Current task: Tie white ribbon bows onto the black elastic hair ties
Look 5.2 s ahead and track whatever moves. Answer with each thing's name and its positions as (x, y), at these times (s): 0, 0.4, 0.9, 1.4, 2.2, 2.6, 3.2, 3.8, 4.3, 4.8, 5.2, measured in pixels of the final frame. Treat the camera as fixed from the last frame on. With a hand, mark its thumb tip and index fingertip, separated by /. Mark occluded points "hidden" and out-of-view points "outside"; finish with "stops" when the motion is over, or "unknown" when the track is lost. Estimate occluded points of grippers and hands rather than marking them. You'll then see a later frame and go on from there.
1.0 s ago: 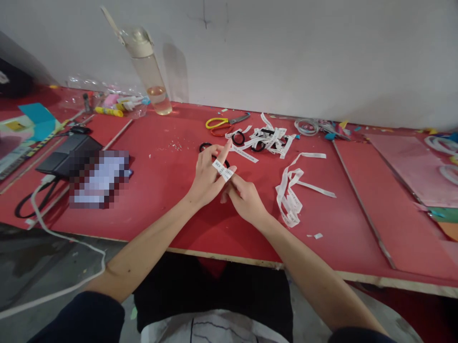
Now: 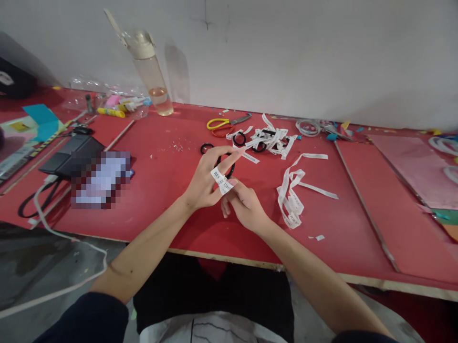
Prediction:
white ribbon bow on black hair tie: (223, 178) (219, 173) (227, 171) (232, 173) (226, 170) (227, 170) stops
left hand: (236, 182)/(247, 150) (235, 170)/(227, 131) (235, 169)/(242, 148) unknown
right hand: (227, 193)/(220, 194) (223, 197)/(207, 181) (229, 179)/(225, 188) (232, 183)/(228, 185) (227, 181)/(224, 188) (230, 189)/(218, 180) (227, 186)/(222, 188) (226, 186)/(220, 189) (229, 185)/(224, 190) (228, 187)/(224, 190) (226, 188)/(224, 193)

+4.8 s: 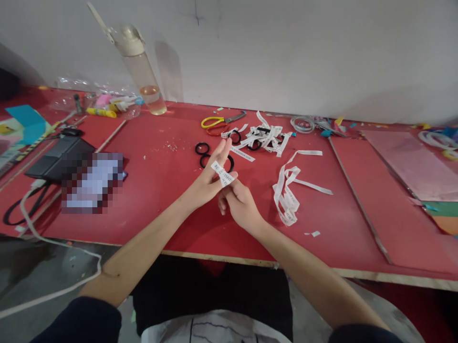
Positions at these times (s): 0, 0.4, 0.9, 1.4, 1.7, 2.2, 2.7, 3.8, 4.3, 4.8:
white ribbon bow on black hair tie: (223, 172) (223, 173) (222, 171) (220, 170) (217, 168) (213, 168) (220, 172) (222, 178) (220, 173) (223, 177)
left hand: (235, 172)/(238, 147) (237, 174)/(241, 153) (233, 168)/(237, 149) (230, 167)/(228, 138) (229, 166)/(226, 135) (219, 156)/(215, 134) (228, 164)/(226, 139) (231, 176)/(240, 149) (227, 164)/(228, 151) (230, 171)/(236, 159)
right hand: (223, 186)/(220, 190) (221, 188)/(219, 193) (223, 187)/(219, 190) (221, 187)/(211, 185) (218, 187)/(213, 188) (218, 190)/(207, 184) (229, 172)/(221, 177) (227, 176)/(227, 173) (229, 176)/(227, 174) (231, 177)/(231, 180)

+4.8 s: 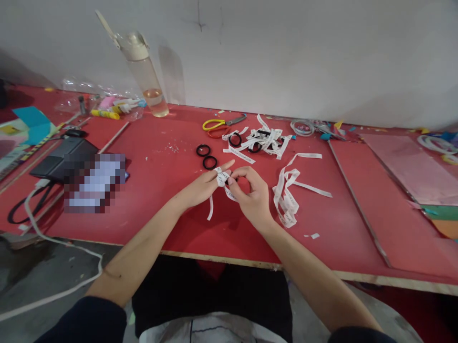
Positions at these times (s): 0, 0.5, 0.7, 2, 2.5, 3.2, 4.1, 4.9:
left hand: (230, 172)/(236, 161) (224, 174)/(230, 159) (226, 172)/(231, 155) (225, 174)/(232, 162) (224, 174)/(231, 161) (230, 173)/(233, 170) (236, 178)/(238, 164) (237, 179)/(241, 164)

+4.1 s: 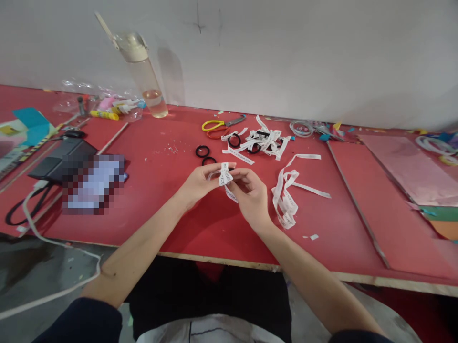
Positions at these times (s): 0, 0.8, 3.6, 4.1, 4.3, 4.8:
left hand: (235, 179)/(237, 165) (236, 181)/(240, 166) (233, 185)/(237, 179) (232, 180)/(238, 170) stops
right hand: (226, 179)/(229, 175) (228, 181)/(230, 177) (284, 159)/(273, 154) (233, 178)/(224, 180) (235, 175)/(226, 186) (235, 175)/(229, 184)

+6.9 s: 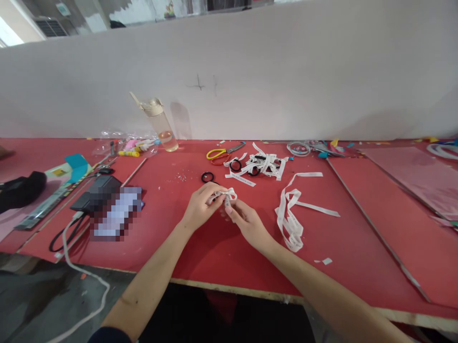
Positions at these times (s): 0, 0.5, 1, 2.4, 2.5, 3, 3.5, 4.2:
left hand: (224, 196)/(226, 193) (229, 202)/(236, 194) (229, 201)/(233, 196) (228, 197)/(228, 187) (228, 199)/(227, 187) (229, 202)/(227, 189) (229, 200)/(228, 188) (230, 202)/(227, 201)
right hand: (228, 205)/(224, 210) (236, 196)/(228, 202) (238, 198)/(231, 203) (236, 202)/(232, 201) (236, 201)/(233, 200) (232, 205)/(230, 205) (232, 204)/(233, 207) (232, 204)/(234, 208)

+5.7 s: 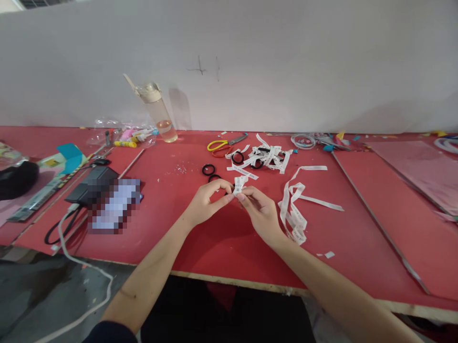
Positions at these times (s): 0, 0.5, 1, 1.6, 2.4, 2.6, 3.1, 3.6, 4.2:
left hand: (233, 195)/(230, 197) (230, 195)/(226, 197) (233, 194)/(229, 199) (233, 195)/(232, 192) (234, 193)/(234, 192) (234, 192)/(233, 191) (234, 192)/(232, 191) (234, 192)/(230, 186) (238, 199)/(238, 198)
right hand: (239, 194)/(237, 200) (240, 195)/(237, 201) (236, 199)/(236, 202) (232, 200)/(231, 205) (231, 203)/(229, 205) (231, 203)/(229, 206) (232, 203)/(229, 205) (238, 193)/(239, 196) (243, 187)/(244, 197)

